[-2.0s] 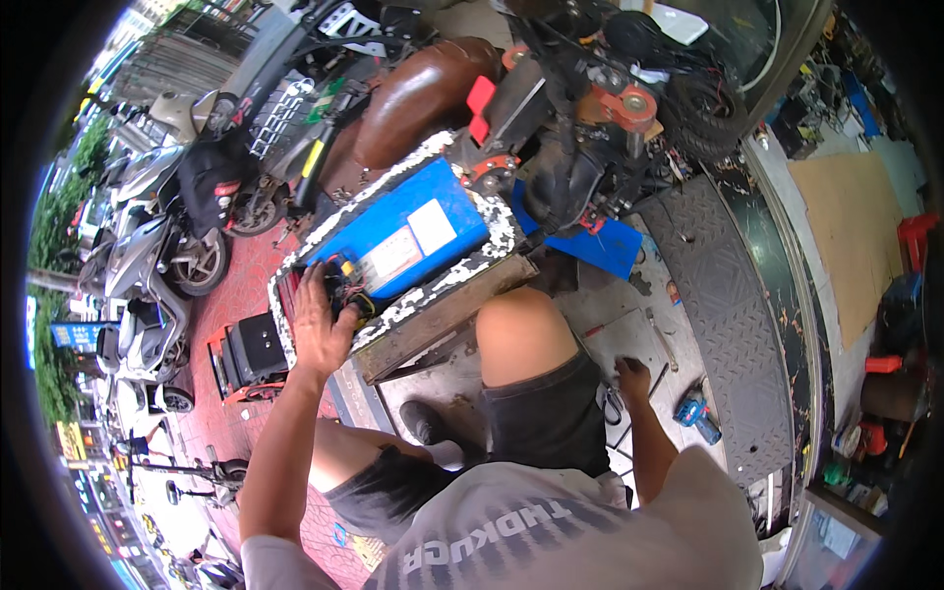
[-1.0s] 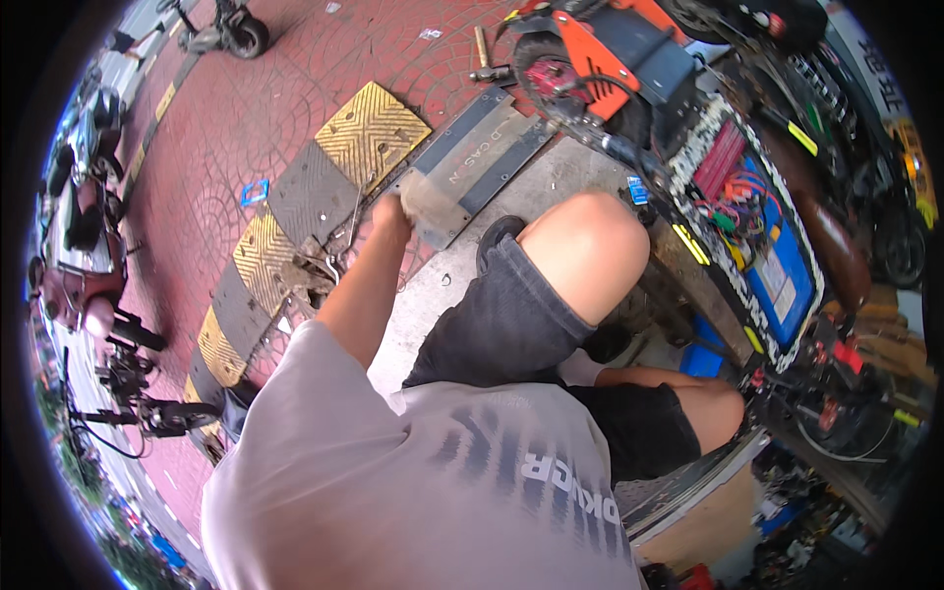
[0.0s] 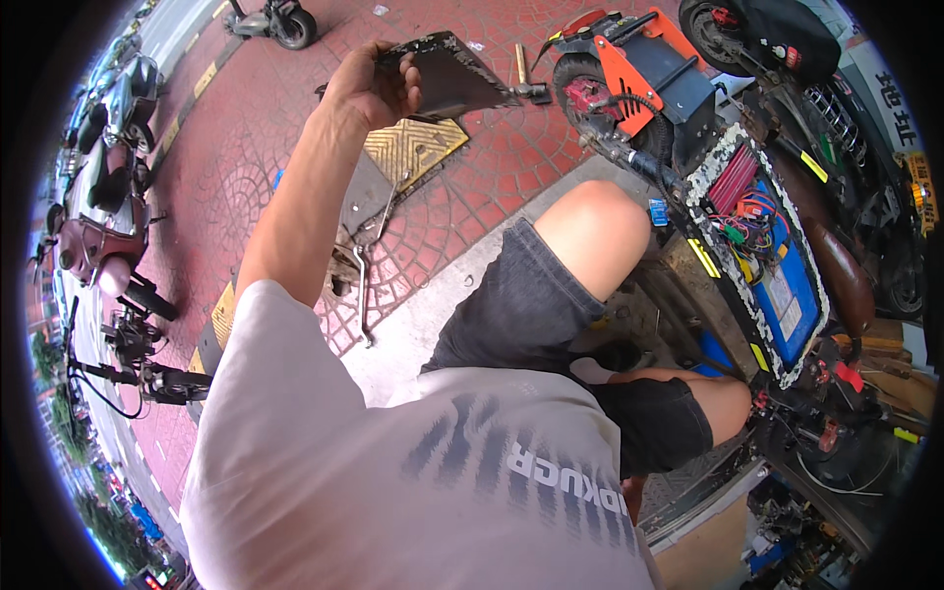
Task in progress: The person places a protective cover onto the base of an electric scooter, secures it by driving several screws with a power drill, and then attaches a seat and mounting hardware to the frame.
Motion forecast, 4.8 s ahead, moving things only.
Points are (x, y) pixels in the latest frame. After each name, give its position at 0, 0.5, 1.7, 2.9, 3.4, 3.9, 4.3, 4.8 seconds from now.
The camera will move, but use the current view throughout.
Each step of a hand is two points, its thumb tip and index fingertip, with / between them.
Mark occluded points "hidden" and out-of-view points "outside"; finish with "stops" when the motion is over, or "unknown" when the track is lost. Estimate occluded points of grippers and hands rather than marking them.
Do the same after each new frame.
grey scooter deck cover plate: (440, 77) outside (807, 260) (804, 303) (790, 293) (789, 292) (769, 276) (768, 261)
left hand: (390, 46)/(404, 56) outside (713, 69)/(700, 78) (786, 174)/(776, 145) (791, 215)/(777, 191) (791, 215)/(779, 188) (792, 217)/(772, 189) (795, 211)/(767, 185)
right hand: (601, 432)/(601, 431) (713, 463)/(700, 464) (783, 290)/(778, 289) (784, 378)/(789, 381) (776, 373)/(782, 378) (777, 377)/(785, 378) (882, 311)/(860, 313) (863, 248)/(844, 264)

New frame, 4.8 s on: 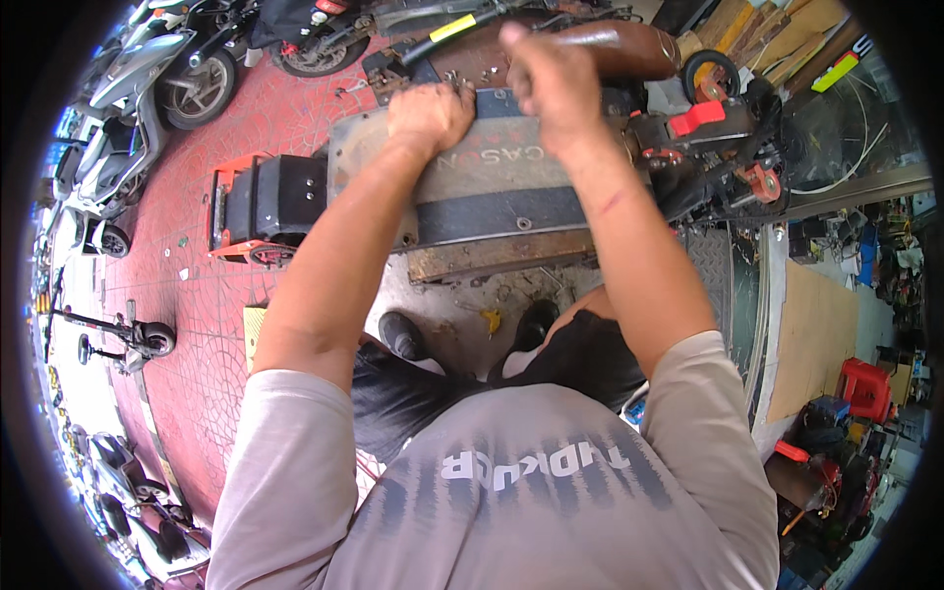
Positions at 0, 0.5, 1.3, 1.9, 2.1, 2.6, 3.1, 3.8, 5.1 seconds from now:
handful of silver screws: (454, 77) (454, 77) (454, 77) (454, 77) (450, 82) (447, 81) (447, 78) (452, 78) (468, 155)
left hand: (472, 85)/(442, 99) (474, 91)/(453, 110) (440, 75)/(436, 83) (405, 68)/(416, 76) (405, 68)/(417, 77) (409, 67)/(417, 75) (414, 67)/(423, 77) (423, 67)/(425, 77) (391, 56)/(410, 68)
right hand: (506, 30)/(512, 72) (502, 36)/(507, 70) (492, 70)/(495, 66) (469, 76)/(469, 70) (468, 80)/(464, 68) (459, 103)/(451, 75) (452, 93)/(451, 80) (454, 85)/(455, 80) (481, 93)/(459, 63)

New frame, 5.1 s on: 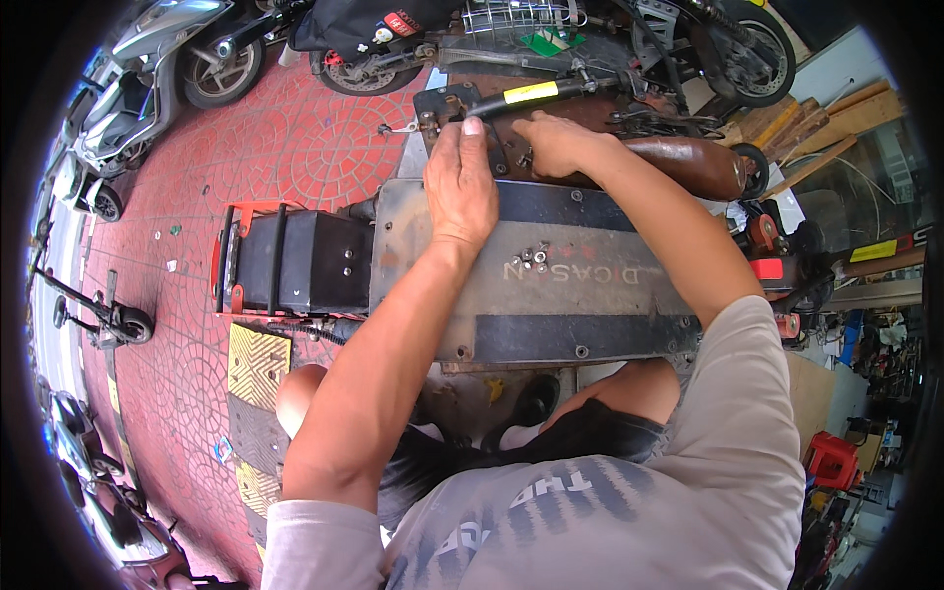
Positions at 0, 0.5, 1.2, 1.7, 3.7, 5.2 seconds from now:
blue cordless drill: hidden hidden hidden hidden (611, 467) (716, 426)
handful of silver screws: (529, 258) (529, 258) (542, 258) (551, 256) stops
left hand: (471, 119)/(480, 131) (479, 120)/(486, 138) (445, 121)/(480, 133) (486, 292)/(482, 249) (525, 229)/(520, 213) (670, 307)/(678, 318)
right hand: (540, 169)/(520, 127) (519, 163)/(510, 153) (578, 264)/(567, 245) (568, 164)/(569, 153) (605, 485)/(629, 473) (674, 442)/(691, 413)

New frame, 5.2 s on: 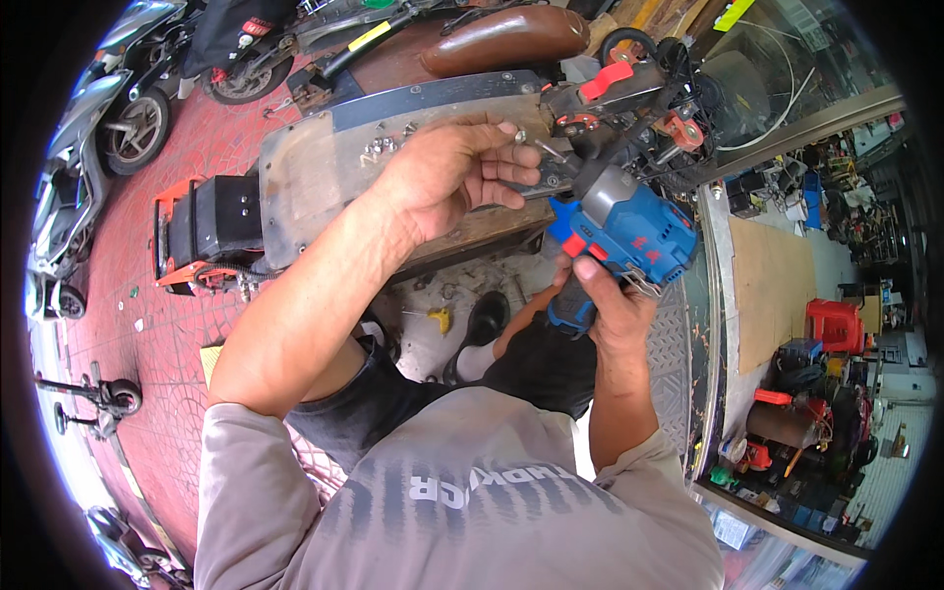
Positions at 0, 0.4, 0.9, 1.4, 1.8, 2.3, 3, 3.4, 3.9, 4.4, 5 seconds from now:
blue cordless drill: (627, 233) (618, 223) (633, 215) (626, 175) (605, 153) (598, 149) (604, 151) (610, 152) (596, 156) (591, 161) (599, 145)
silver screw: (522, 137) (524, 142) (537, 152) (551, 179) (546, 187) (544, 188) (552, 183) stops
left hand: (504, 125)/(521, 134) (508, 131)/(521, 139) (530, 143)/(538, 150) (524, 180)/(551, 166) (527, 193)/(549, 178) (530, 188)/(547, 173) (505, 159)/(521, 146) (404, 119)/(414, 110) (426, 117)/(424, 105) (423, 138)/(418, 126) (446, 105)/(456, 110)
right hand: (583, 263)/(592, 229) (573, 255)/(579, 226) (594, 252)/(603, 224) (624, 217)/(627, 210) (622, 198)/(639, 190) (617, 196)/(623, 195) (616, 201)/(606, 179) (620, 197)/(612, 173) (597, 198)/(593, 168) (585, 207)/(581, 176) (566, 194)/(572, 149)

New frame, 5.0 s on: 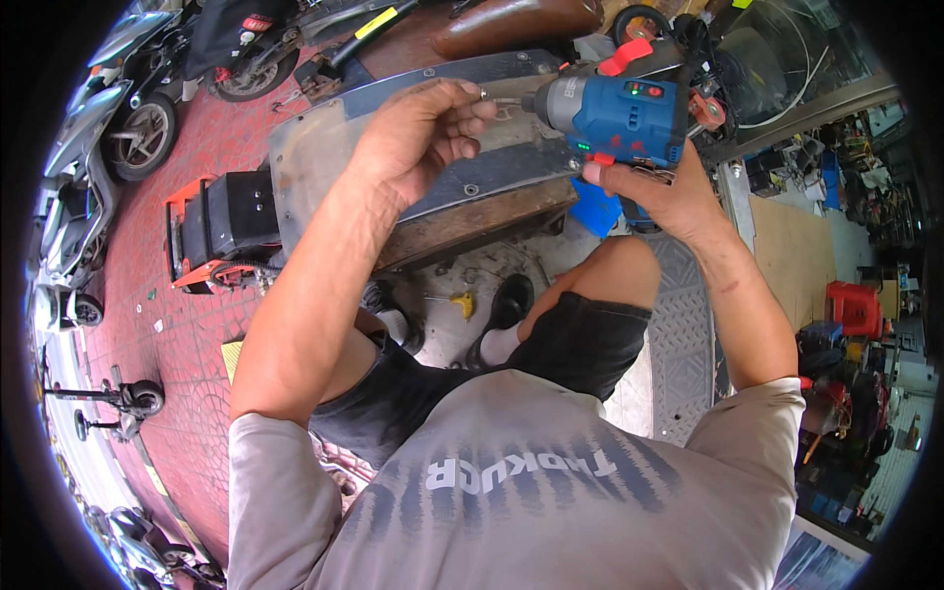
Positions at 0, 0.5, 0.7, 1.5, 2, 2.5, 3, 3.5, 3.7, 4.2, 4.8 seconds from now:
blue cordless drill: (622, 124) (611, 106) (605, 106) (469, 19) (447, 24) (441, 25) (440, 23) (410, 10) outside (620, 132) (591, 136)
silver screw: (482, 93) (473, 85) (468, 86) (421, 70) (424, 72) stops
left hand: (462, 88)/(472, 92) (451, 82)/(465, 85) (449, 83)/(463, 85) (403, 78)/(422, 59) (407, 67)/(407, 68) (419, 60)/(402, 76) (418, 60)/(413, 65) (424, 51)/(417, 47) (416, 45)/(413, 42) (403, 125)/(408, 117) (428, 74)/(440, 75)
right hand: (591, 175)/(595, 128) (572, 157)/(571, 127) (566, 155)/(567, 127) (485, 63)/(495, 53) (479, 59)/(487, 56) (482, 55)/(499, 54) (483, 55)/(497, 53) (470, 21)/(476, 6) (485, 48)/(485, 30) (583, 167)/(577, 150) (540, 174)/(542, 142)

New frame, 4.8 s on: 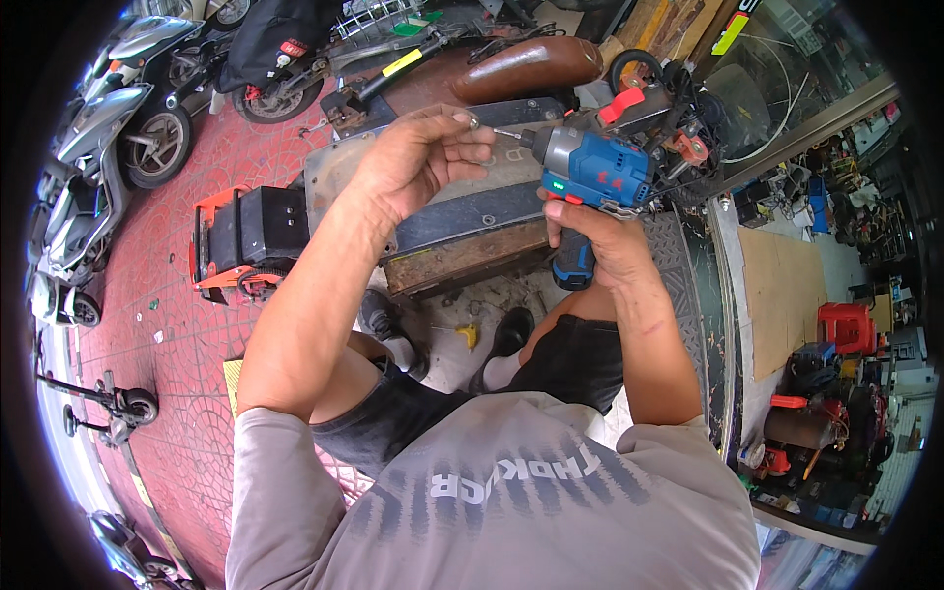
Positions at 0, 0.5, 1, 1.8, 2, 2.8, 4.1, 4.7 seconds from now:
blue cordless drill: (593, 174) (583, 171) (576, 186) (518, 173) (523, 174) (526, 175) (614, 146) (635, 156)
silver screw: (475, 124) (482, 126) (480, 192) hidden hidden hidden (487, 219) hidden
silver screw: hidden hidden hidden hidden hidden (422, 164) (522, 151) (572, 172)
left hand: (459, 115)/(469, 117) (469, 117)/(480, 122) (464, 193)/(477, 185) (433, 173)/(446, 162) (412, 166)/(426, 153) (416, 170)/(425, 148) (515, 138)/(520, 145) (564, 179)/(569, 167)
right hand: (551, 206)/(552, 179) (536, 203)/(545, 175) (555, 236)/(559, 203) (562, 204)/(568, 181) (566, 207)/(559, 178) (566, 214)/(557, 182) (595, 190)/(601, 162) (637, 195)/(638, 167)

